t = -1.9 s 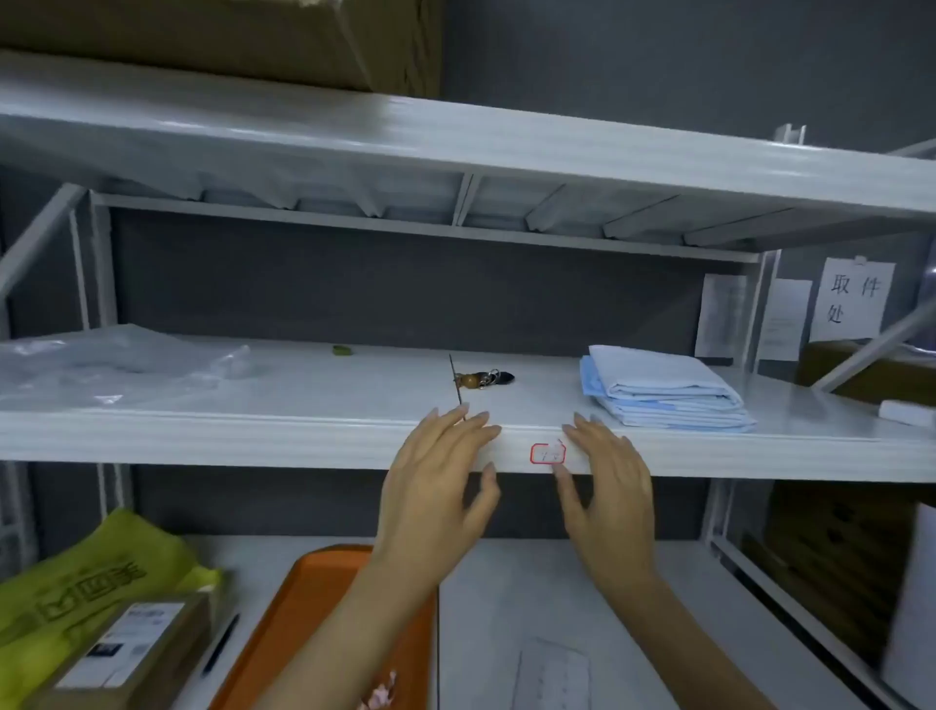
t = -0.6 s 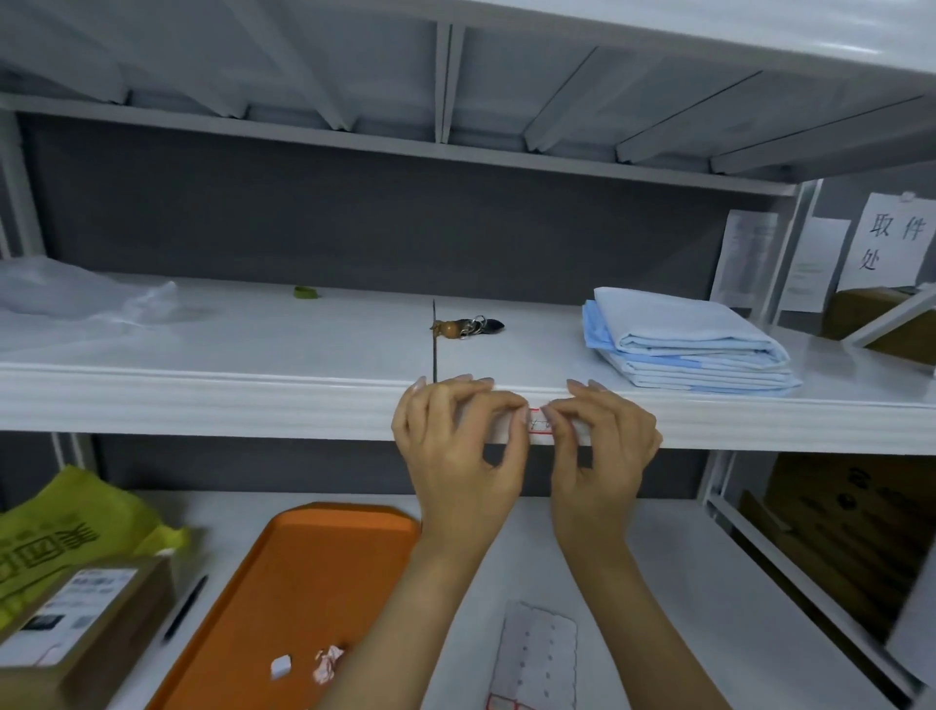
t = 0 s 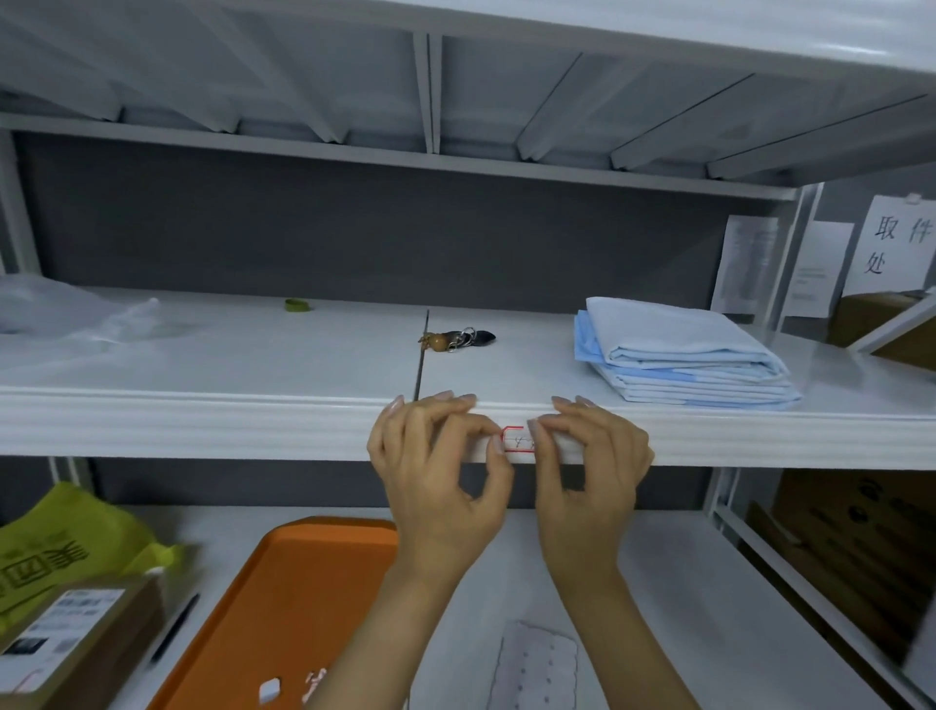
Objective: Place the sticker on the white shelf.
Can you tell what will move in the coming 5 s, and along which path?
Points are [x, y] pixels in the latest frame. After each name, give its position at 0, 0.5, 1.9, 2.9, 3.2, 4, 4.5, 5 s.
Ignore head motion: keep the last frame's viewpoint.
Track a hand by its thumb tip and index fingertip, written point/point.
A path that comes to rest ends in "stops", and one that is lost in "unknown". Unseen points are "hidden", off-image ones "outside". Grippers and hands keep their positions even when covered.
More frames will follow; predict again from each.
left hand: [491, 431]/[489, 426] [488, 432]/[486, 430] [486, 444]/[485, 438] [518, 444]/[507, 435] [495, 435]/[487, 430] [490, 433]/[480, 429] stops
right hand: [540, 427]/[549, 417] [545, 426]/[552, 432] [539, 434]/[557, 420] [529, 435]/[537, 446] [540, 436]/[551, 422] stops

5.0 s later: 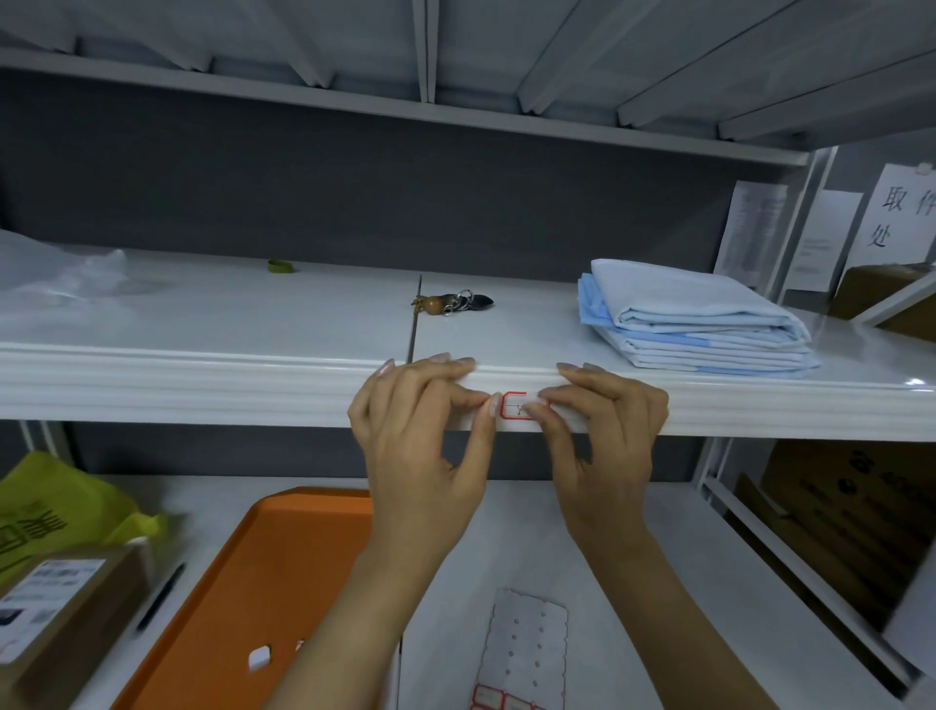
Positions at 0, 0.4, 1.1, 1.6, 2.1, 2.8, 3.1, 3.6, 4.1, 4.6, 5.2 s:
left hand: [486, 398]/[475, 399] [487, 398]/[474, 399] [487, 396]/[474, 399] [488, 398]/[475, 399] [488, 400]/[475, 402] [491, 400]/[478, 402] [507, 406]/[496, 400] [531, 417]/[516, 403] [526, 411]/[513, 398] [512, 411]/[503, 405] [515, 410]/[509, 397]
right hand: [539, 402]/[560, 387] [547, 395]/[552, 387] [546, 395]/[551, 388] [547, 395]/[555, 384] [541, 402]/[563, 389] [540, 404]/[561, 391] [545, 400]/[552, 392] [552, 403]/[545, 395] stops

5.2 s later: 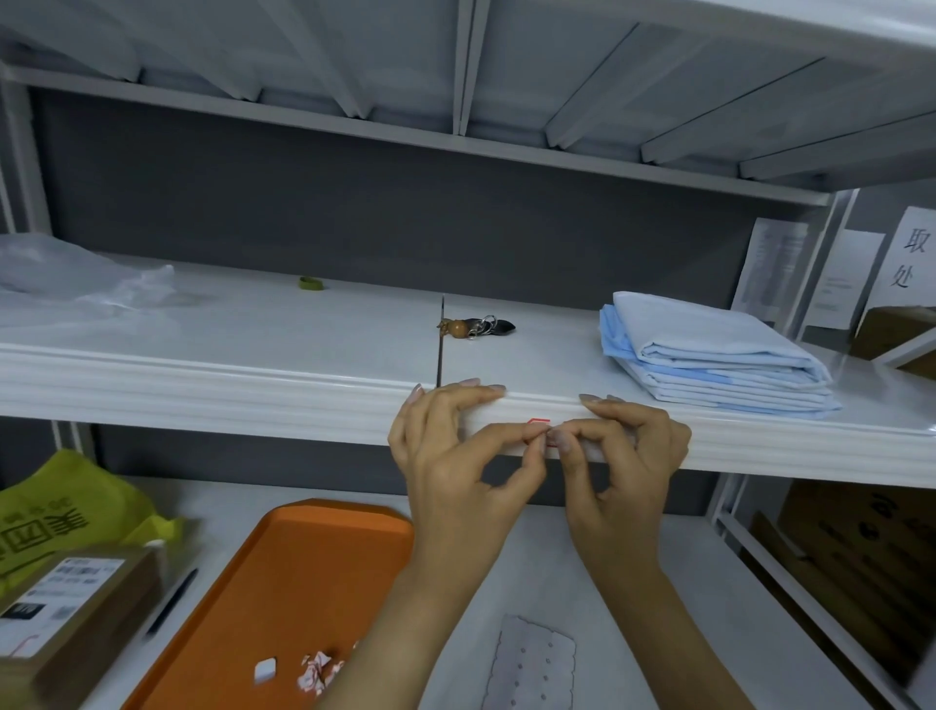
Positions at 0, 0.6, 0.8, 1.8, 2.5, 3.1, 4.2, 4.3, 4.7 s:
left hand: [538, 436]/[534, 424] [522, 431]/[514, 421] [519, 435]/[512, 422] [521, 433]/[507, 428] [492, 408]/[499, 419] [477, 414]/[492, 405] [485, 410]/[501, 403] [486, 411]/[501, 403] [487, 413]/[501, 414]
right hand: [566, 426]/[565, 424] [570, 430]/[578, 417] [571, 430]/[580, 418] [568, 422]/[587, 414] stops

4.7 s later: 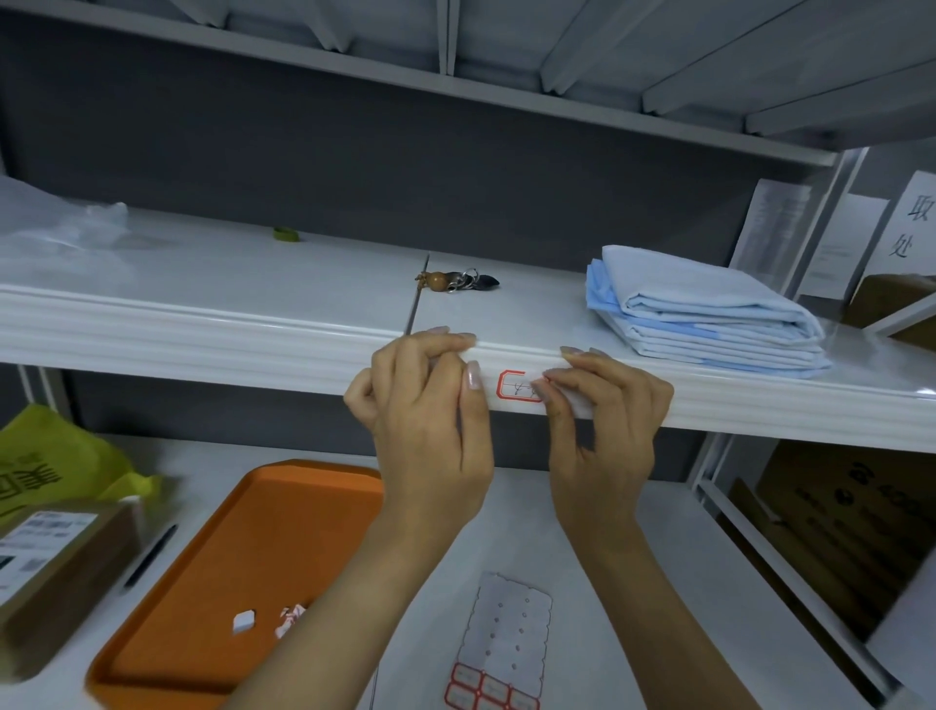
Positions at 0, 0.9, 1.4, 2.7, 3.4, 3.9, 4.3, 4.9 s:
right hand: [544, 382]/[568, 369] [539, 387]/[567, 370] [546, 384]/[562, 375] [533, 377]/[550, 367] stops

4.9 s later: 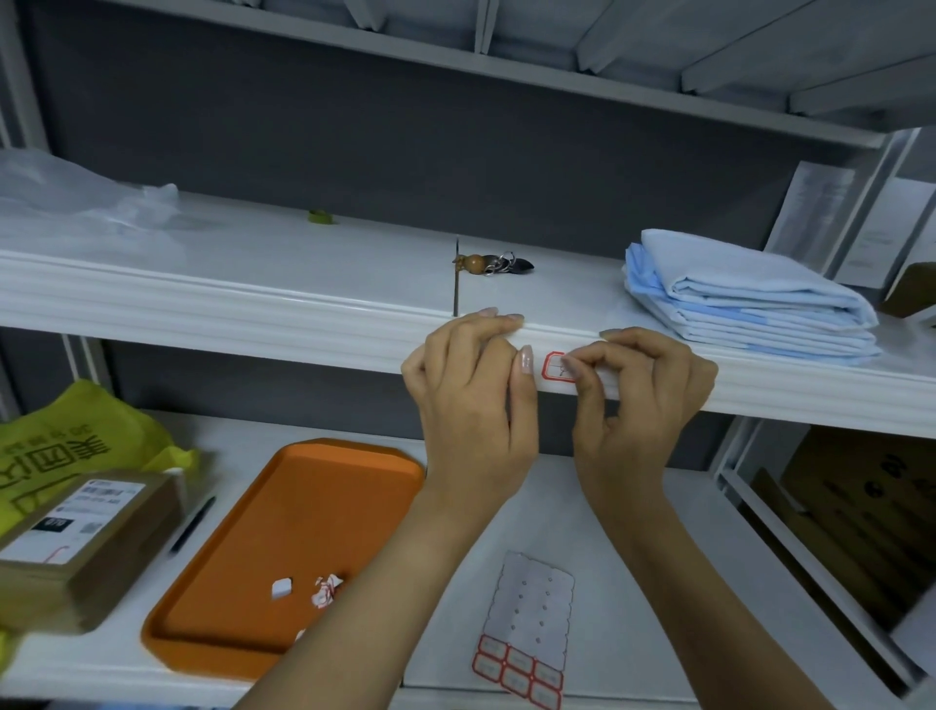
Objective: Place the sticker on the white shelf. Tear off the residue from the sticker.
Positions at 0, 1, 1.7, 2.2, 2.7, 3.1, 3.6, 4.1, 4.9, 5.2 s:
red-bordered white sticker: [559, 367] [567, 367] [567, 365] [565, 367] [566, 366] [563, 352] [587, 358] [588, 371] [566, 366] [565, 365]
small sticker residue scrap: hidden hidden hidden hidden hidden [561, 358] [560, 357] [560, 379] hidden hidden
left hand: [512, 348]/[519, 342] [510, 351]/[518, 346] [510, 351]/[518, 347] [512, 354]/[519, 348] [525, 348]/[532, 353] [542, 357]/[558, 326] [553, 360]/[554, 337] [545, 381]/[558, 364] [400, 368]/[439, 386] [412, 355]/[455, 389]
right hand: [583, 349]/[592, 349] [564, 362]/[595, 344] [567, 364]/[599, 342] [572, 367]/[593, 359] [590, 371]/[593, 360] [579, 374]/[544, 356] [551, 373]/[521, 365] [544, 398]/[511, 397] [582, 363]/[604, 317] [590, 365]/[602, 348]

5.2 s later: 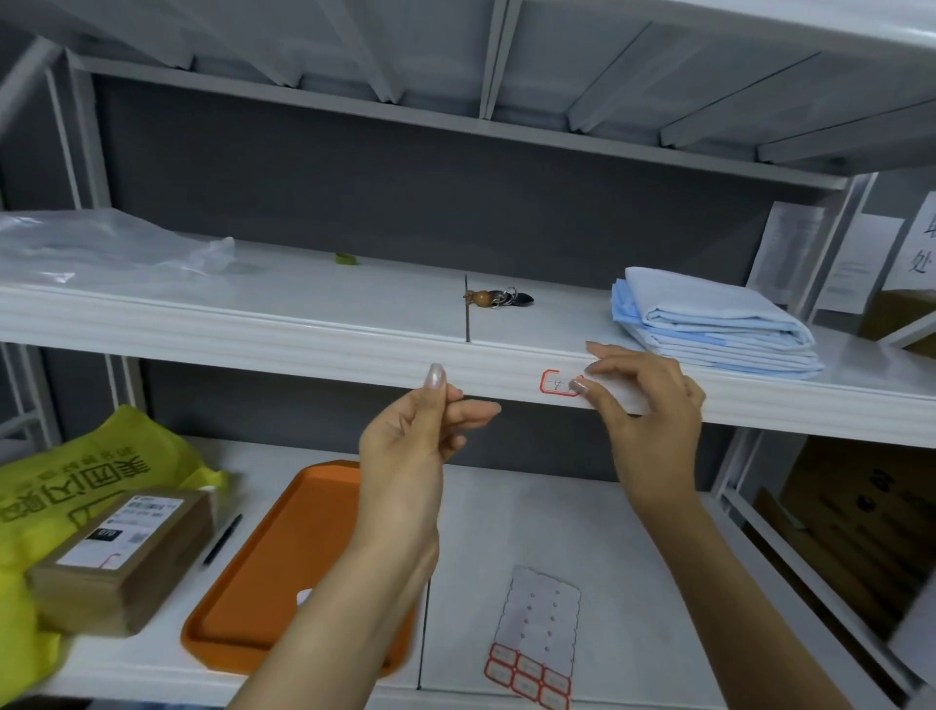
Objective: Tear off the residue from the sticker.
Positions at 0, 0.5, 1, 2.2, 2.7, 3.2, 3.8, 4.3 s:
left hand: [437, 372]/[470, 399] [459, 383]/[494, 415] [497, 400]/[533, 411] [531, 412]/[550, 423] [501, 406]/[510, 428] [500, 412]/[495, 438] [524, 404]/[538, 414] [517, 417]/[533, 412]
right hand: [579, 382]/[588, 367] [583, 382]/[582, 376] [570, 386]/[569, 379] [541, 413]/[554, 388] [566, 378]/[570, 364] [563, 375]/[566, 367] stops

